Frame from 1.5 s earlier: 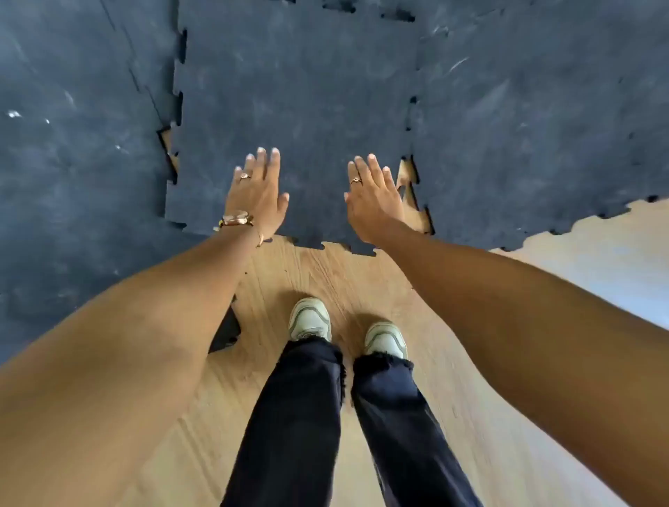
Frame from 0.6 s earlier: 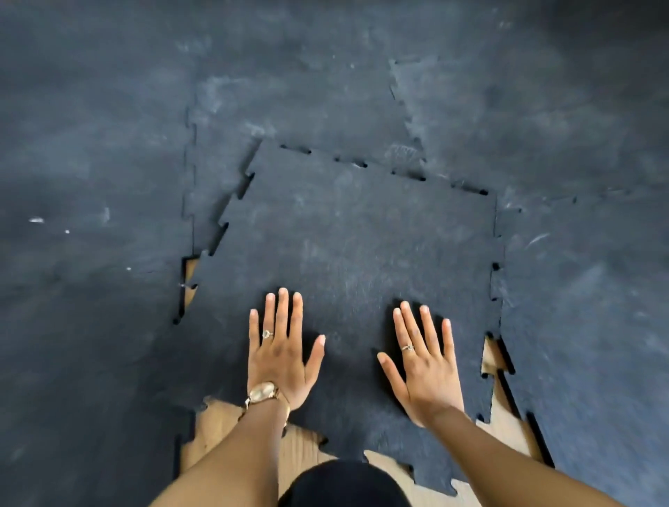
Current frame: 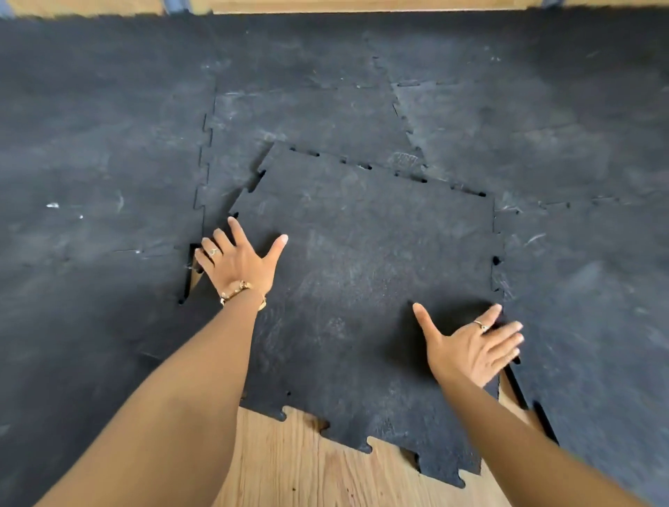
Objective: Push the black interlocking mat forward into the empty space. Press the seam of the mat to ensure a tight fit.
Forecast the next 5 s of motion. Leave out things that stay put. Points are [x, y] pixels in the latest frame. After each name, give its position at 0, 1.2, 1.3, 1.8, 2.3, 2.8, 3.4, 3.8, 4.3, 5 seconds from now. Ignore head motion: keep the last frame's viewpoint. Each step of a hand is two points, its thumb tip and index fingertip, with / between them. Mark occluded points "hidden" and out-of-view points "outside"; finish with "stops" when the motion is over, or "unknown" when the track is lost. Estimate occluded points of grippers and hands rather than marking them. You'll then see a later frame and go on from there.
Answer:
black interlocking rubber mat tile: [358, 287] [347, 357] [343, 369] [337, 371] [336, 370] [344, 355] [338, 350] [336, 351] [336, 365] [344, 360]
left hand: [283, 241]/[230, 225] [247, 393]/[200, 331] [237, 407]/[190, 342] [219, 416]/[187, 346] [319, 334]/[295, 290] [365, 293]/[350, 215] [389, 299]/[350, 219] [379, 312]/[357, 222] [464, 406]/[409, 285] [463, 394]/[409, 282]
right hand: [419, 308]/[498, 311] [451, 373]/[508, 304] [449, 384]/[503, 312] [447, 394]/[496, 320] [428, 375]/[458, 307] [431, 353]/[430, 256] [437, 351]/[430, 255] [443, 337]/[431, 253] [510, 369]/[532, 335] [493, 394]/[522, 349]

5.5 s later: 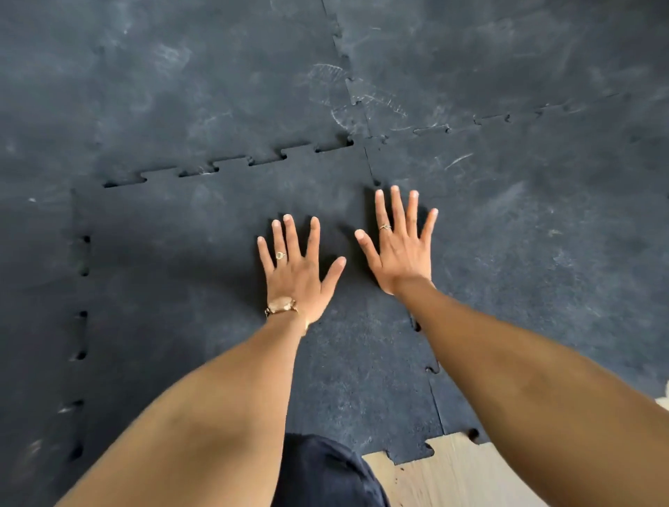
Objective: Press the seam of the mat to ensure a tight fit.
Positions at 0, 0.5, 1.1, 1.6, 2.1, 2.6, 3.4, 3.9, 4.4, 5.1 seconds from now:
black interlocking rubber mat tile: [243, 301] [240, 292] [237, 291] [230, 273] [228, 275] [230, 279] [225, 275] [235, 279] [241, 280] [243, 285]
left hand: [338, 261]/[312, 225] [314, 211]/[286, 183] [316, 212]/[287, 183] [290, 182]/[262, 151] [289, 182]/[261, 153] [289, 185]/[262, 154] [290, 181]/[261, 149] [274, 177]/[242, 155] [255, 177]/[244, 147] [246, 191]/[235, 175]
right hand: [362, 232]/[385, 196] [357, 228]/[381, 195] [335, 169]/[362, 133] [334, 168]/[362, 135] [320, 94]/[350, 70] [317, 99]/[345, 78] [331, 162]/[355, 127] [297, 179]/[303, 157] [291, 172]/[304, 147] [290, 186]/[293, 167]

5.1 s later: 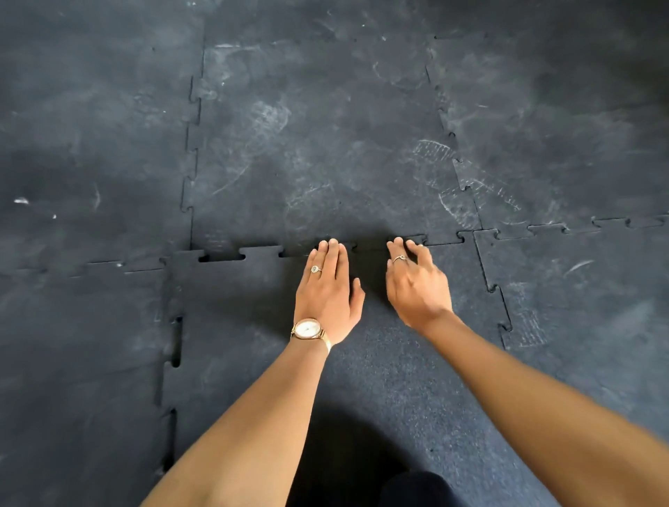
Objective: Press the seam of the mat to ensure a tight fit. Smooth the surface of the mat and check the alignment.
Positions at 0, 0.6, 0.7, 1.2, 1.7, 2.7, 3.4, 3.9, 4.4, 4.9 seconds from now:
black interlocking rubber mat tile: [340, 385] [347, 382] [355, 385] [354, 381] [347, 386] [356, 391] [356, 397] [357, 390] [356, 395] [349, 390]
left hand: [352, 280]/[336, 255] [344, 276]/[333, 248] [319, 275]/[319, 243] [253, 293]/[244, 268] [231, 281]/[238, 246] [196, 361]/[175, 333] [184, 374]/[155, 343] [84, 430]/[30, 428] stops
right hand: [393, 274]/[397, 252] [386, 244]/[394, 253] [376, 246]/[381, 250] [270, 273]/[271, 239] [257, 280]/[262, 240] [206, 338]/[218, 290] [212, 331]/[217, 285] [183, 323]/[225, 291] [170, 351]/[219, 315] [166, 359]/[217, 322]

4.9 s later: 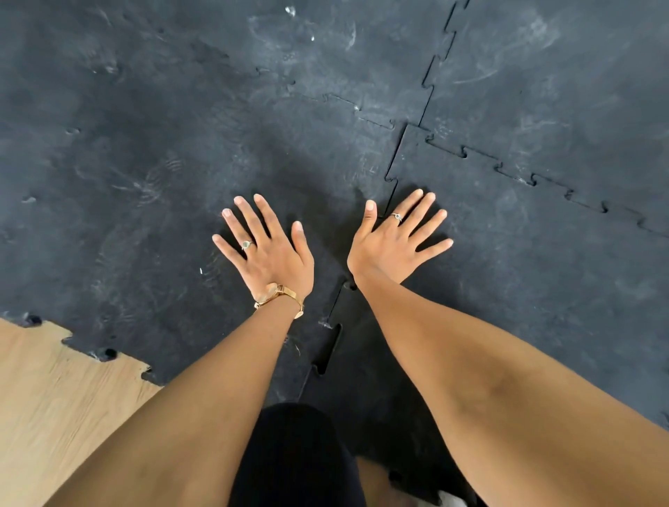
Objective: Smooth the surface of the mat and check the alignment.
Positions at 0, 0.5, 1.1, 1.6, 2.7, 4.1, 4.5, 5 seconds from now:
black interlocking rubber mat tile: [514, 308] [500, 327] [483, 299] [478, 304] [494, 324] [483, 385] [490, 375] [492, 353]
left hand: [293, 226]/[254, 203] [292, 226]/[252, 201] [294, 223]/[254, 199] [294, 225]/[254, 202] [294, 227]/[254, 204] [270, 286]/[244, 248] stops
right hand: [374, 204]/[422, 196] [380, 209]/[411, 188] [366, 94]/[392, 63] [366, 84]/[396, 35] [349, 247]/[384, 223] [304, 343]/[350, 303] [301, 331]/[350, 296] [331, 251]/[374, 223]

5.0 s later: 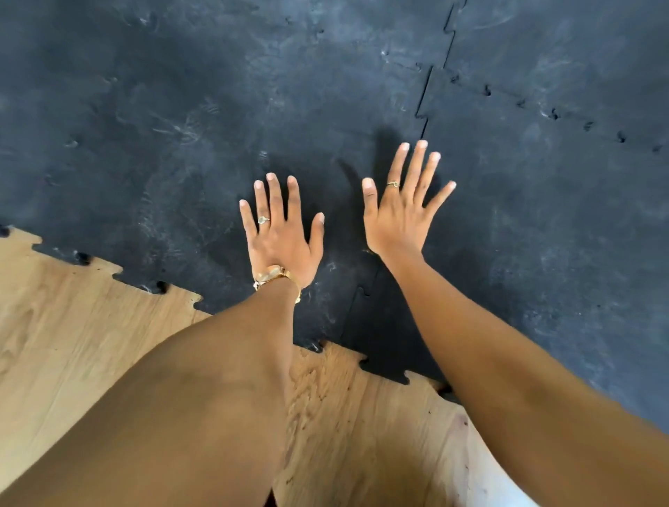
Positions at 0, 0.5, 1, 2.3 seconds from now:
black interlocking rubber mat tile: [533, 259] [531, 264] [555, 280] [542, 246]
left hand: [314, 215]/[286, 181] [314, 218]/[285, 184] [315, 221]/[288, 186] [438, 305]/[405, 258]
right hand: [371, 182]/[409, 155] [342, 300]/[380, 271] [345, 295]/[382, 265] [475, 326]/[516, 304]

